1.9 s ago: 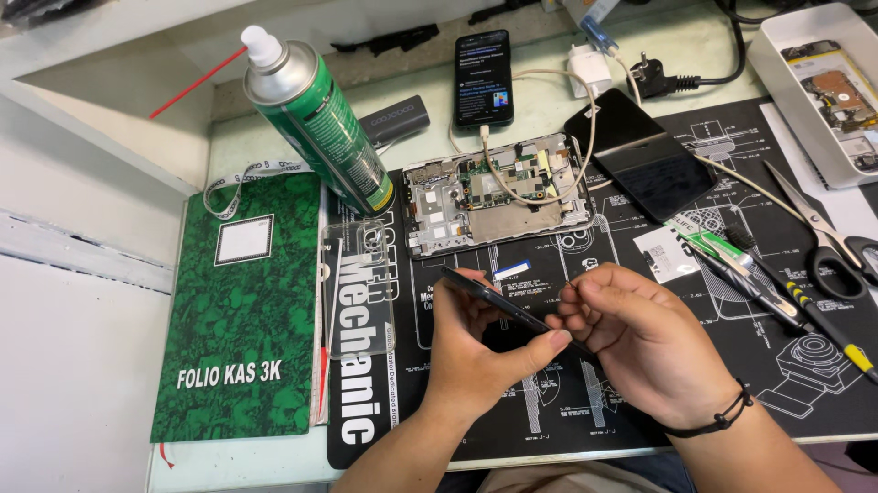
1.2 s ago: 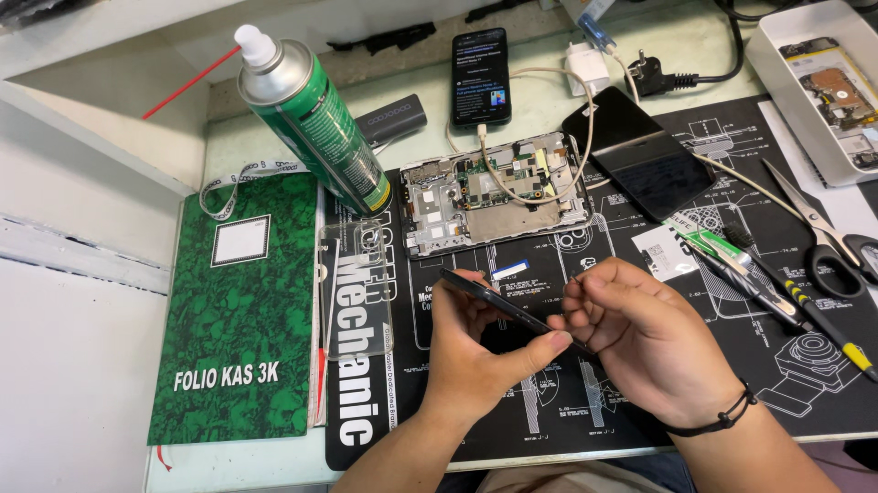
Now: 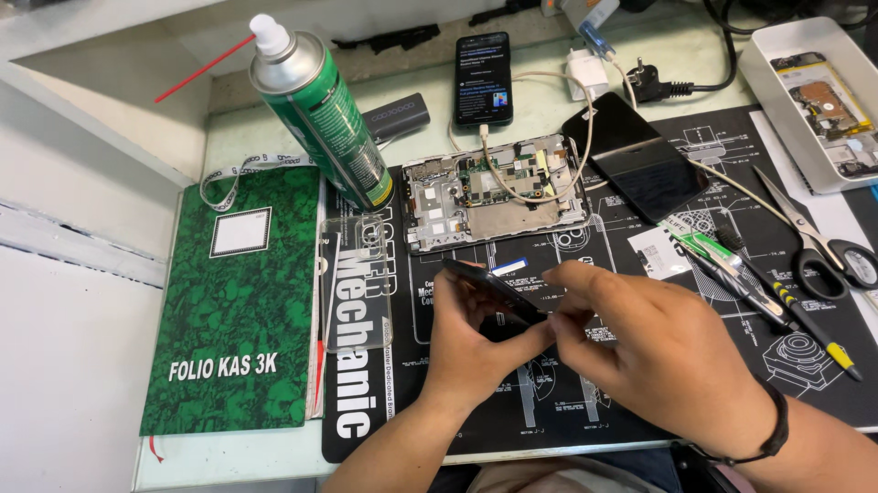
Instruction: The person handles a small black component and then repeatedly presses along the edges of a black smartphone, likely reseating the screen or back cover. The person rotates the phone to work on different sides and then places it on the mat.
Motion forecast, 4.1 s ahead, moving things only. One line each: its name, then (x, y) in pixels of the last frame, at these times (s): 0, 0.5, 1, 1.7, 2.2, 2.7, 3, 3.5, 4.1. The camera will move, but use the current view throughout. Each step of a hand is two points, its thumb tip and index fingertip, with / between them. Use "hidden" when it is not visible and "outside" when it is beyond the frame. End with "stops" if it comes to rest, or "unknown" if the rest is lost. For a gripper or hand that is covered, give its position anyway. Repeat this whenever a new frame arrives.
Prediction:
black smartphone: (510, 299) (509, 300) (508, 302) (508, 301) (509, 301) (509, 305) (498, 302) (502, 299) (440, 280)
tiny black component: hidden hidden hidden hidden (534, 291) (557, 287) (609, 264) (622, 261) (586, 268)
left hand: (552, 327)/(490, 266) (551, 328)/(491, 270) (548, 330)/(489, 276) (547, 333)/(487, 277) (549, 334)/(485, 268) (551, 333)/(484, 264) (541, 331)/(481, 268) (547, 327)/(484, 268) (467, 277)/(408, 237)
right hand: (557, 324)/(557, 272) (551, 321)/(539, 276) (530, 312)/(528, 263) (529, 312)/(545, 295) (538, 307)/(560, 274) (572, 292)/(568, 275) (626, 267)/(614, 256) (649, 261)/(640, 244) (597, 271)/(594, 255)

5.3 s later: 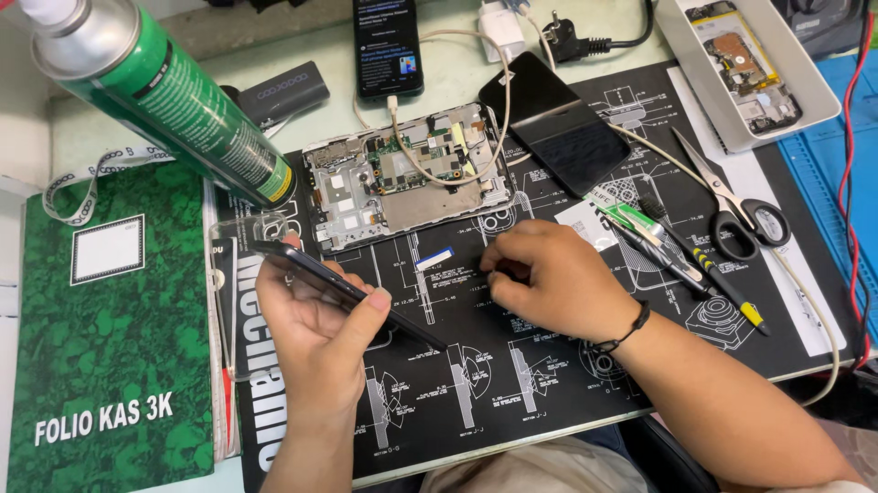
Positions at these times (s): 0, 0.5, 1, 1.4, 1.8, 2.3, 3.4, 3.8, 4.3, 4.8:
black smartphone: (347, 293) (370, 297) (394, 305) (403, 311) (403, 309) (413, 313) (419, 325) stops
tiny black component: hidden hidden hidden (500, 273) (475, 284) (439, 300) (428, 312) stops
left hand: (379, 299)/(295, 239) (403, 309)/(323, 240) (426, 316)/(347, 239) (407, 301)/(369, 249) (397, 298)/(369, 246) (389, 292)/(381, 252) (408, 310)/(387, 260) (409, 309)/(387, 261) (408, 309)/(395, 259) (408, 313)/(397, 261)
right hand: (500, 283)/(491, 268) (499, 270)/(497, 257) (509, 262)/(503, 246) (518, 283)/(507, 265) (490, 296)/(483, 279) (453, 318)/(458, 291) (433, 329)/(443, 318) (430, 331)/(439, 317) stops

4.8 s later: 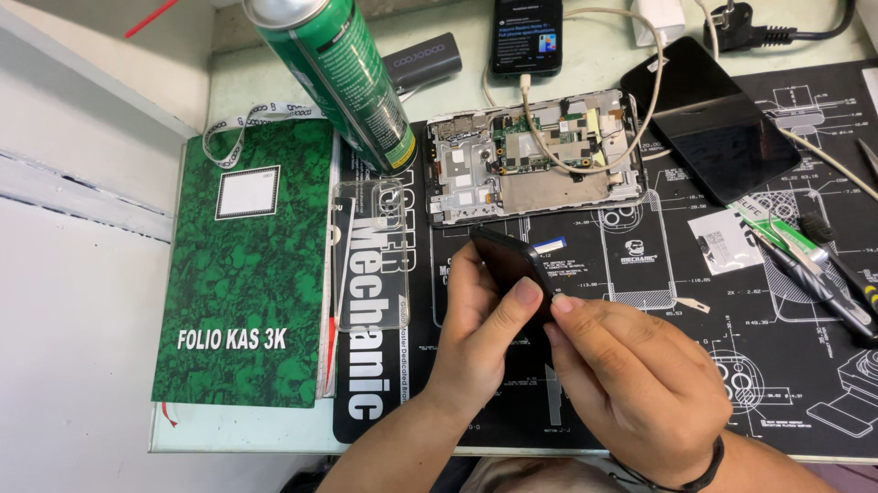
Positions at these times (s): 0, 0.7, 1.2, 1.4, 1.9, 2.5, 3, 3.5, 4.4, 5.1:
black smartphone: (530, 299) (531, 303) (532, 305) (535, 306) (535, 309) (533, 305) (536, 308) (536, 309) (523, 317) (529, 311)
tiny black component: (553, 297) (555, 293) (565, 295) (572, 294) (579, 301) (571, 301) (569, 299) (576, 305) (591, 312) (589, 313)
right hand: (549, 317)/(564, 294) (556, 324)/(573, 299) (571, 317)/(588, 295) (579, 315)/(600, 274) (592, 320)/(610, 275) (578, 324)/(599, 290) (584, 322)/(592, 290) (590, 325)/(604, 287) (606, 330)/(621, 288) (600, 331)/(626, 297)

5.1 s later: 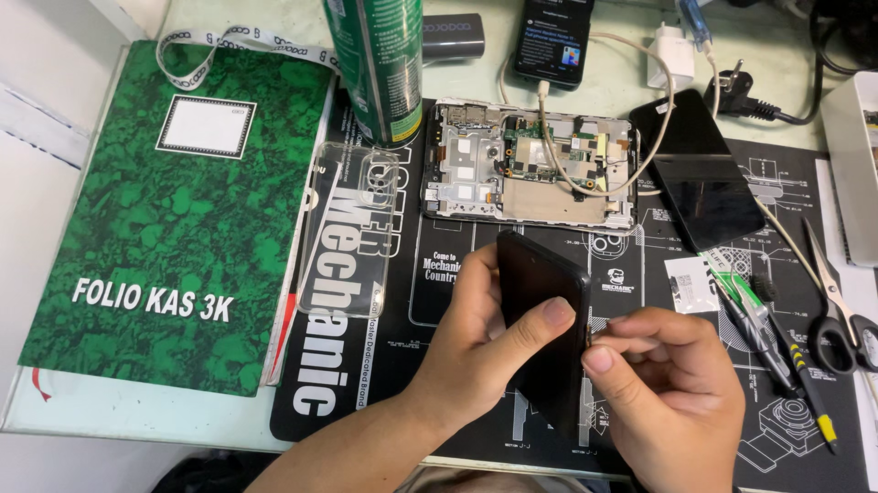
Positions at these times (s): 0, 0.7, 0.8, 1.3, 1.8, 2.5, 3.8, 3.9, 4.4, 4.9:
right hand: (596, 357)/(627, 327) (595, 356)/(627, 329) (594, 355)/(628, 331) (593, 348)/(629, 328) (585, 348)/(614, 321) (578, 340)/(594, 324) (575, 341)/(595, 326) stops

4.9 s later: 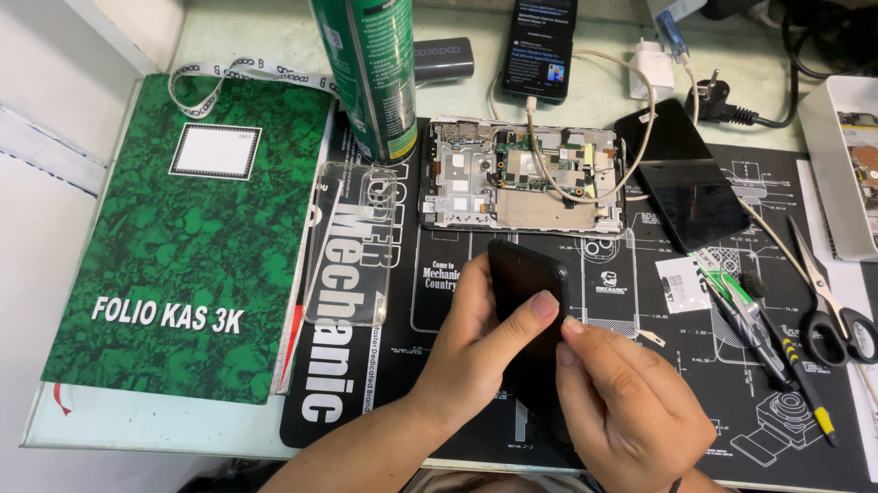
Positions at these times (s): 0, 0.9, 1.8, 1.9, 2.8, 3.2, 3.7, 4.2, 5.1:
black smartphone: (531, 338) (536, 329) (535, 329) (537, 329) (519, 318) stops
left hand: (539, 300)/(532, 262) (544, 304)/(530, 263) (544, 302)/(530, 265) (547, 303)/(529, 266) (527, 286)/(506, 252) (525, 280)/(506, 252) (531, 285)/(509, 251) stops
right hand: (565, 343)/(578, 324) (579, 357)/(583, 335) (580, 357)/(583, 336) (580, 355)/(583, 337) (561, 348)/(579, 323) (554, 339)/(568, 321) (556, 340)/(572, 313) (557, 340)/(573, 307) (557, 347)/(571, 326)

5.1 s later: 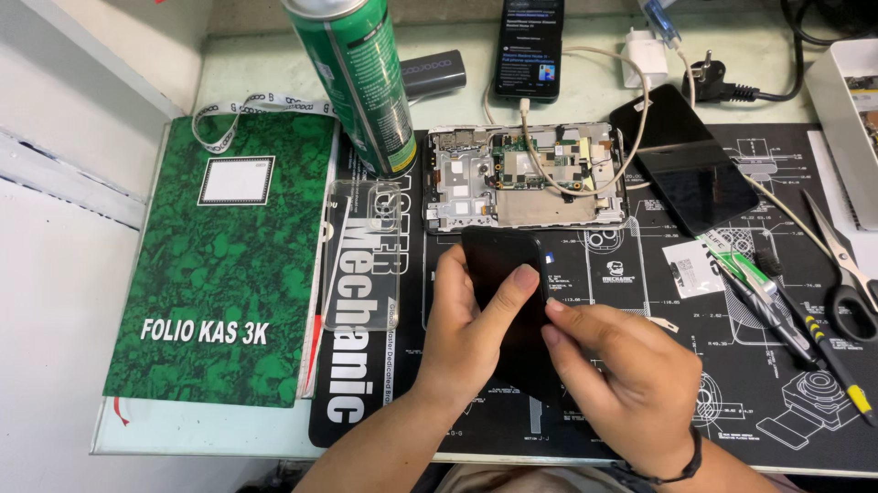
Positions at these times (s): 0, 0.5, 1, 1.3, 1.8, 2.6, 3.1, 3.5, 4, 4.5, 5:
black smartphone: (513, 311) (527, 319) (529, 316) (531, 313) (527, 314) (532, 315) stops
left hand: (520, 277)/(503, 251) (533, 289)/(523, 249) (543, 291)/(516, 248) (549, 296)/(519, 250) (545, 292)/(516, 248) (542, 291)/(517, 249) (546, 295)/(526, 261) (554, 302)/(531, 259) (562, 309)/(537, 258) (556, 298)/(532, 254) (553, 298)/(529, 257)
right hand: (552, 337)/(561, 315) (569, 335)/(569, 314) (574, 326)/(573, 315) (581, 325)/(579, 317) (574, 331)/(573, 317) (573, 325)/(590, 301) (576, 336)/(586, 314) (585, 330)/(586, 314) (591, 327)/(592, 316) (586, 330)/(587, 312) (585, 328)/(584, 314)

